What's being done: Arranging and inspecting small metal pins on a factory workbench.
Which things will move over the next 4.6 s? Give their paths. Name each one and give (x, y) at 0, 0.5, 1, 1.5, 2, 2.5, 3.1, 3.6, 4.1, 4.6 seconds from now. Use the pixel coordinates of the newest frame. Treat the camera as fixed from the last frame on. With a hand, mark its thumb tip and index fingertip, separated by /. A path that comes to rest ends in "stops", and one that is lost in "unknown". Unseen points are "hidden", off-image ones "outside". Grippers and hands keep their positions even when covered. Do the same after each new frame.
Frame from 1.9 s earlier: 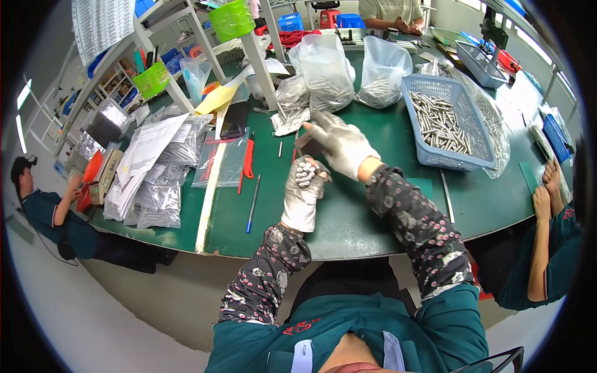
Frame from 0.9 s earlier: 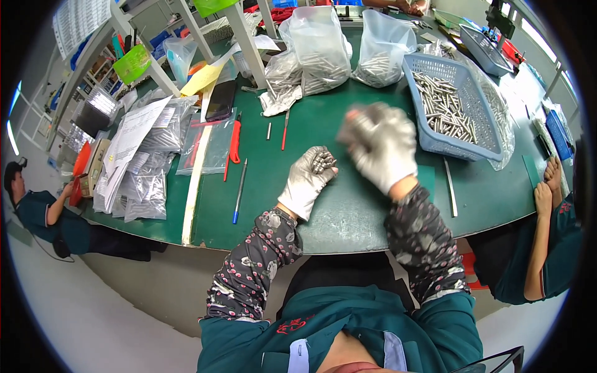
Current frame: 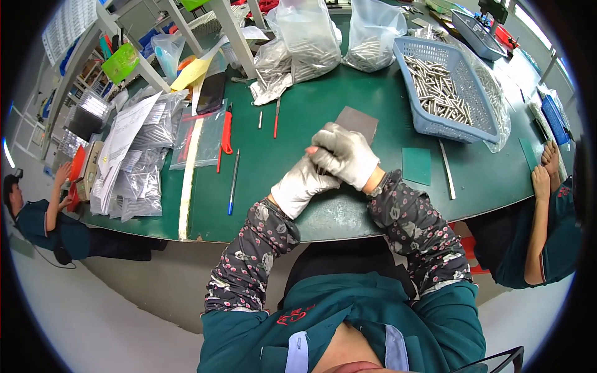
bundle of metal pins: (322, 163) (338, 153) (336, 157) (346, 148) (348, 142) (356, 136) (355, 125) (353, 124) (351, 123) (354, 119)
left hand: (344, 180)/(343, 149) (295, 137)/(304, 121) (300, 137)/(293, 115) (367, 167)/(345, 126) (369, 162)/(349, 121) (365, 158)/(339, 107) (367, 147)/(335, 110) (367, 154)/(332, 113) stops
right hand: (308, 158)/(315, 149) (325, 142)/(332, 139) (330, 130)/(332, 136) (342, 123)/(329, 128) (345, 121)/(329, 124) (361, 108)/(358, 117) (343, 115)/(350, 113) (343, 113)/(350, 112) (340, 114)/(347, 112) (341, 118)/(348, 115)

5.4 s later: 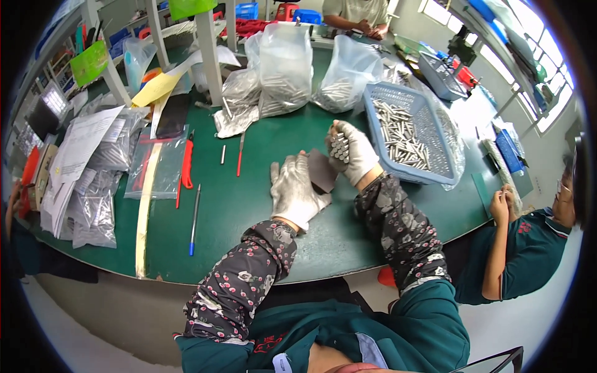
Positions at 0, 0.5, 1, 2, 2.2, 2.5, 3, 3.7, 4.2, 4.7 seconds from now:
bundle of metal pins: (340, 148) (343, 149) (330, 154) (355, 63) hidden hidden hidden hidden hidden hidden
right hand: (335, 122)/(332, 129) (339, 125)/(335, 137) (327, 123)/(328, 135) (352, 43)/(358, 47) (353, 41)/(365, 38) (363, 89)/(366, 70) (354, 45)/(360, 51) (410, 74)/(406, 57) (484, 324)/(487, 315) (376, 158)/(384, 133)

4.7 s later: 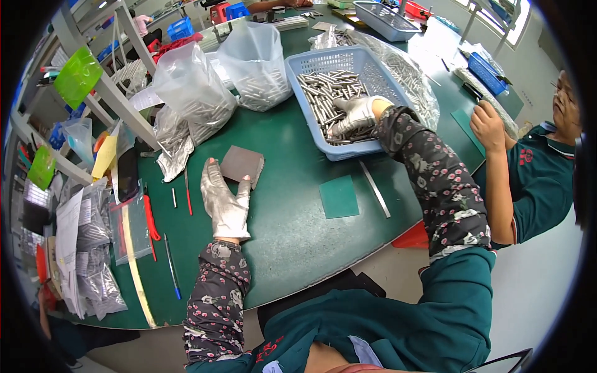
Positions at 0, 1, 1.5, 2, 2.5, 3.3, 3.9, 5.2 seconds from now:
handful of loose metal pins: hidden (347, 121) (353, 90) (268, 149) (268, 200) (276, 211) (281, 215) (275, 220)
left hand: (245, 179)/(210, 159) (252, 177)/(221, 156) (256, 176)/(225, 156) (278, 205)/(223, 161) (291, 236)/(245, 194) (290, 260)/(282, 237) (283, 252)/(291, 244) (293, 272)/(285, 251)
right hand: (328, 138)/(335, 104) (344, 139)/(344, 117) (343, 105)/(340, 90) (264, 168)/(260, 147) (267, 202)/(266, 187) (313, 241)/(309, 231) (323, 243)/(317, 237) (307, 274)/(290, 250)

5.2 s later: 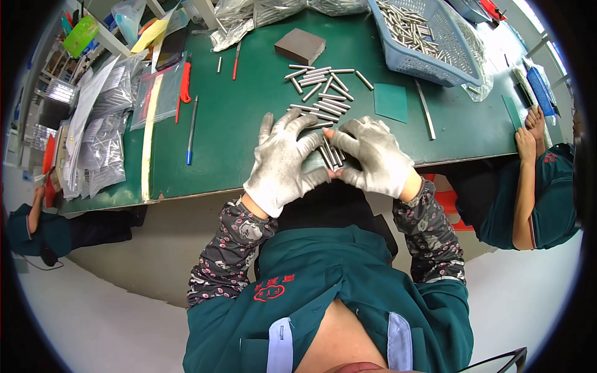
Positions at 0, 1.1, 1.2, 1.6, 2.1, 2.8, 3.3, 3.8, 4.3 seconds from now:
handful of loose metal pins: (324, 103) (321, 104) (320, 103) (322, 104) (320, 107) (314, 150) stops
left hand: (325, 166)/(324, 139) (284, 156)/(278, 130) (291, 162)/(286, 130) (306, 177)/(300, 130) (300, 129)/(304, 103) (288, 156)/(282, 128) (295, 179)/(289, 123) (287, 176)/(289, 135) (280, 164)/(276, 137)
right hand: (340, 171)/(330, 138) (336, 127)/(333, 117) (336, 127)/(336, 121) (329, 164)/(334, 142) (336, 118)/(343, 107) (347, 158)/(350, 125) (369, 158)/(358, 132) (364, 145)/(347, 133) (360, 148)/(348, 127)

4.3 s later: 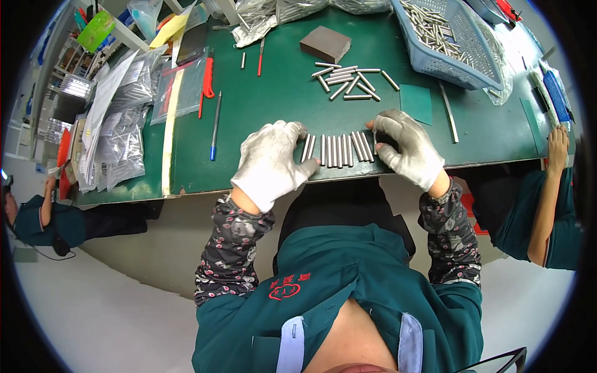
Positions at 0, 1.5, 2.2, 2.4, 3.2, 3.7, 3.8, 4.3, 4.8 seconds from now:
handful of loose metal pins: (338, 150) (313, 156) (316, 158) (316, 158) (316, 158) (316, 158) (316, 158) (315, 155) (316, 161)
left hand: (305, 162)/(302, 135) (287, 173)/(281, 133) (478, 221)/(483, 214) (355, 98)/(366, 83) (346, 114)/(341, 106) (354, 115)/(344, 112) (347, 114)/(343, 111) (308, 180)/(309, 119) (302, 177)/(308, 141)
right hand: (384, 149)/(373, 127) (464, 110)/(464, 58) (399, 65)/(396, 58) (395, 82)/(394, 76) (370, 83)/(369, 78) (370, 112)/(371, 100) (362, 116)/(365, 103) (345, 171)/(340, 130) (323, 183)/(325, 140)

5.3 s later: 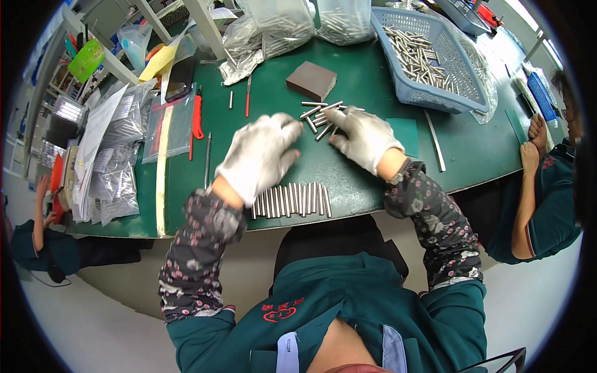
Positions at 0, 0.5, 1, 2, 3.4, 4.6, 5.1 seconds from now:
handful of loose metal pins: (291, 200) (291, 200) (291, 200) (291, 200) (325, 189) (306, 202) (306, 202)
left hand: (293, 158)/(298, 130) (306, 143)/(313, 121) (316, 174)/(332, 151) (329, 159)/(333, 144) (329, 215)/(331, 168) (321, 118)/(322, 108) (324, 134)/(324, 124)
right hand: (334, 140)/(330, 115) (329, 143)/(328, 123) (354, 194)/(343, 174) (364, 187)/(354, 165) (350, 174)/(343, 164) (370, 120)/(366, 119) (360, 124)/(354, 117)

